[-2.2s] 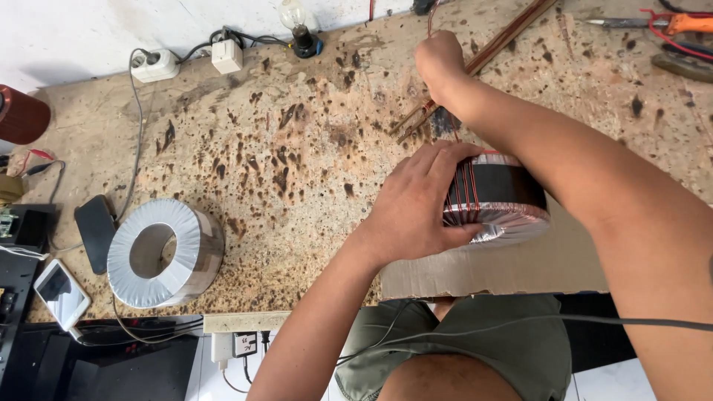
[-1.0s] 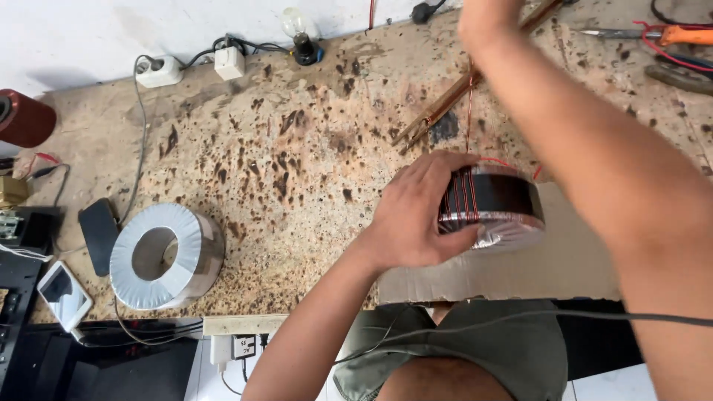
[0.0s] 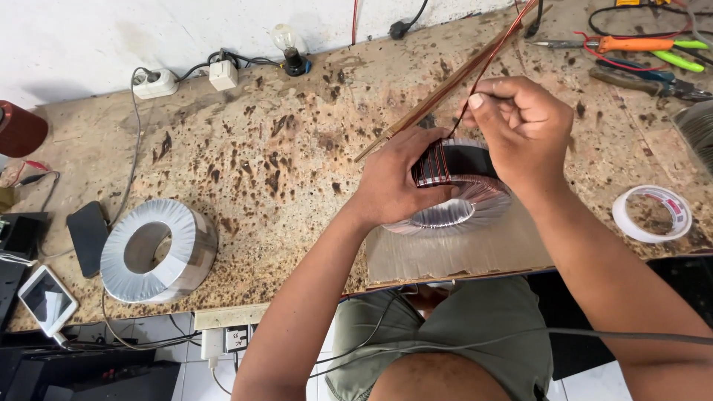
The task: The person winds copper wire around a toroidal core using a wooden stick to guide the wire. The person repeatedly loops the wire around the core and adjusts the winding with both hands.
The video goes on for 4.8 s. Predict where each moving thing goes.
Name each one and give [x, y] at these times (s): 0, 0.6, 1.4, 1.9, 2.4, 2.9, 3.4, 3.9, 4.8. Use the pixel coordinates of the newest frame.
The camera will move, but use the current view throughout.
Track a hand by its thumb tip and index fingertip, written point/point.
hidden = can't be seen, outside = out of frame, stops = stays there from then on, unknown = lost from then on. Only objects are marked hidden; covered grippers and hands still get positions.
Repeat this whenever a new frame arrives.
black-banded toroidal core with copper windings: [455, 185] [454, 183] [450, 180] [448, 180] [462, 175] stops
copper wire: [481, 76] [495, 77] [489, 69] [494, 70] [525, 223] [404, 238] [398, 248] [414, 262] [434, 259]
right hand: [478, 98]/[477, 95] [472, 99]/[478, 105] [466, 97]/[475, 101] [473, 97]/[473, 103] [498, 237]/[478, 238] [430, 268]/[431, 273] [434, 268]/[426, 255] [452, 215]/[445, 222] [473, 229]/[480, 230]

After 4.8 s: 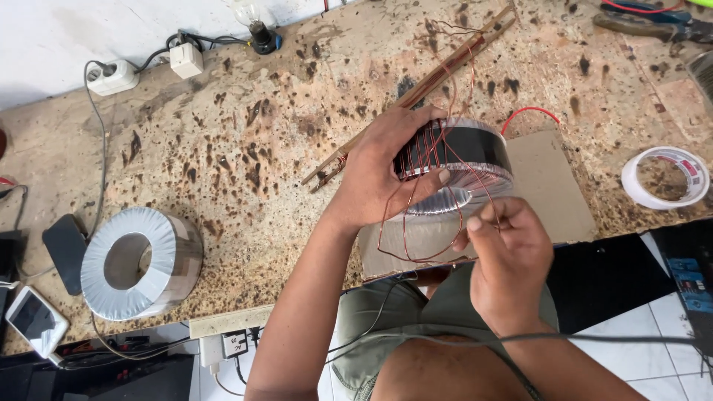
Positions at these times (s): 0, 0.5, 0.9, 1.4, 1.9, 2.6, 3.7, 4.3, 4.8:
copper wire: [429, 258] [414, 255] [415, 258] [424, 261] [444, 247] [443, 265] [548, 318] [507, 303] [547, 224]
left hand: [448, 172]/[438, 113] [448, 178]/[439, 115] [444, 180]/[437, 113] [444, 176]/[441, 113] [451, 174]/[448, 113] [452, 170]/[448, 129] [451, 169]/[446, 131] [453, 170]/[446, 130] [447, 173]/[430, 110]
right hand: [470, 221]/[478, 222] [440, 243]/[433, 230] [453, 227]/[443, 210] [448, 200]/[443, 209] [454, 205]/[447, 181] [444, 274]/[460, 243] [656, 317]/[661, 282] [476, 199]/[474, 202] [462, 188]/[460, 203]

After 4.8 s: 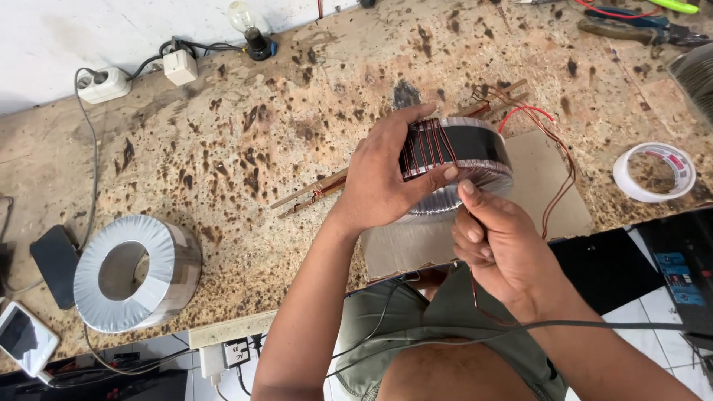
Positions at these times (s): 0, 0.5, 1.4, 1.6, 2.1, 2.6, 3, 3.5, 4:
copper wire: [548, 217] [579, 154] [545, 197] [544, 197] [555, 197] [588, 177] [582, 173] [550, 194] [541, 186]
left hand: [451, 170]/[433, 110] [445, 167]/[434, 117] [449, 178]/[442, 114] [449, 171]/[448, 115] [451, 175]/[442, 114] [449, 168]/[435, 116] [448, 169]/[435, 118] [451, 162]/[449, 129] [446, 136]/[453, 133]
right hand: [465, 185]/[463, 200] [473, 168]/[463, 164] [455, 200]/[448, 181] [454, 198]/[442, 186] [461, 197]/[450, 179] [472, 174]/[455, 163] [479, 171]/[464, 159] [457, 204]/[444, 196] [456, 203]/[438, 201]

